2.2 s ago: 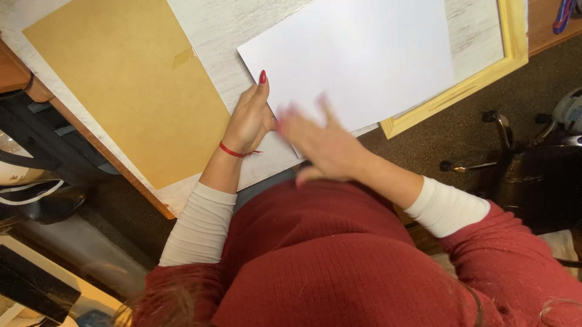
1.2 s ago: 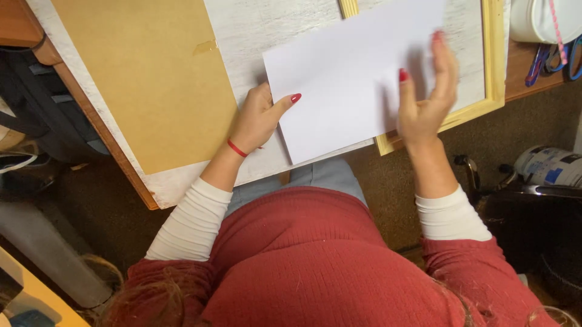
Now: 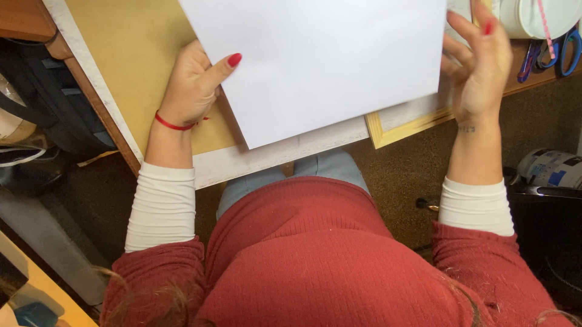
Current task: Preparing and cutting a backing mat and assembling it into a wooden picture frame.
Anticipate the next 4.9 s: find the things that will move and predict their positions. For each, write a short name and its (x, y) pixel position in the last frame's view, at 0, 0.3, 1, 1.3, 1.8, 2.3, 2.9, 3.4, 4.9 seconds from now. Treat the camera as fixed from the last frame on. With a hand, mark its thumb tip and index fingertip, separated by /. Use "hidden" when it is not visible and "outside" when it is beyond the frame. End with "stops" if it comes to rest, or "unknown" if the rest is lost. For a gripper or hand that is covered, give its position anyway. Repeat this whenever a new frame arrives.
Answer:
white paper sheet: (323, 50) (338, 47) (290, 80) (275, 99) (303, 48) (333, 57) (354, 57) (346, 65) (445, 39)
left hand: (237, 56)/(247, 40) (257, 44)/(249, 21) (204, 63)/(213, 52) (202, 81)/(201, 75) (203, 61)/(210, 58) (215, 64)/(222, 71) (257, 79)/(242, 37) (324, 178)/(310, 70) outside
right hand: (480, 29)/(479, 4) (441, 37)/(441, 20) (386, 101)/(384, 94) (347, 97)/(347, 85) (399, 66)/(400, 50) (465, 102)/(463, 93) (438, 104)/(460, 81) (435, 97)/(450, 75) (451, 126)/(444, 138)

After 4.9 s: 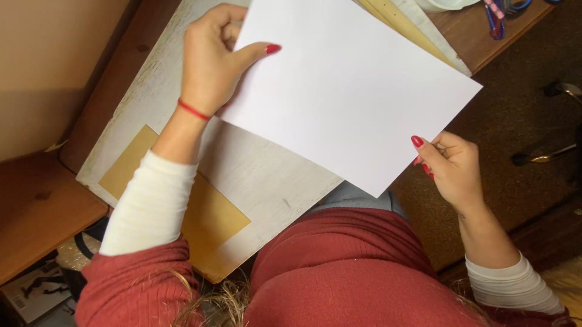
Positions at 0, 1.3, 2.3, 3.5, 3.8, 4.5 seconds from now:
white paper sheet: (344, 89) (352, 70) (352, 69) (374, 87) (352, 83) (358, 70)
left hand: (273, 43)/(260, 23) (237, 27)/(239, 18) (255, 76)/(253, 62) (270, 46)/(273, 21) (277, 23)/(280, 0) outside
right hand: (418, 142)/(417, 155) (411, 121)/(413, 120) (404, 119)/(405, 120) (438, 157)/(435, 157) (415, 136)/(426, 118) (409, 118)/(416, 106)

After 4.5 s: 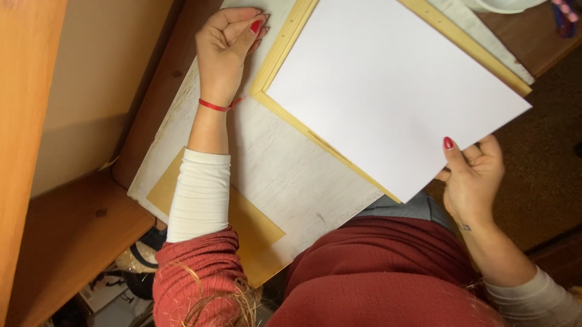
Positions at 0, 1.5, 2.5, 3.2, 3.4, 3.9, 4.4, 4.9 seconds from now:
white paper sheet: (389, 91) (369, 89) (369, 89) (369, 89) (369, 89) (369, 89) hidden hidden
tan backing board: (227, 218) (227, 218) (227, 218) (228, 201) (286, 165) (358, 93) (341, 95) (337, 102)
left hand: (254, 24)/(256, 12) (284, 65)/(274, 36) (179, 247)/(172, 244) (218, 260)/(198, 242) (284, 272)/(261, 220) (369, 195)/(332, 143) (376, 196)/(328, 153) (389, 192)/(352, 141)
right hand: (447, 140)/(456, 125) (439, 151)/(481, 121) (259, 252)/(249, 218) (274, 212)/(274, 187) (354, 159)/(357, 135) (438, 44)/(440, 18) (425, 50)/(429, 23) (412, 67)/(417, 36)

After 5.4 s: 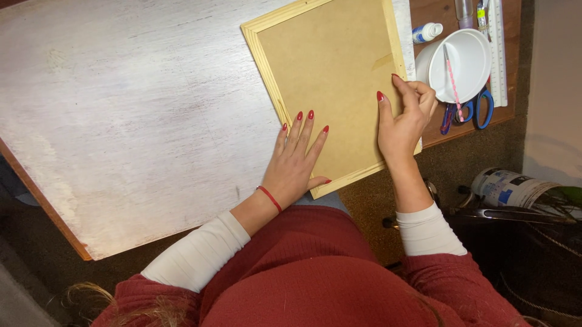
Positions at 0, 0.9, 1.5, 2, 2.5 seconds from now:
tan backing board: (329, 89) (329, 89) (325, 116) (314, 112) (305, 111)
wooden picture frame: (329, 91) (334, 91) (319, 110) (310, 106) (303, 105)
left hand: (329, 184)/(326, 128) (306, 34)/(295, 1) (325, 22)/(290, 18) outside/(290, 3) outside
right hand: (379, 98)/(394, 80) (388, 85)/(409, 62) (371, 72)/(365, 67) (356, 73)/(363, 62) (348, 63)/(352, 56)

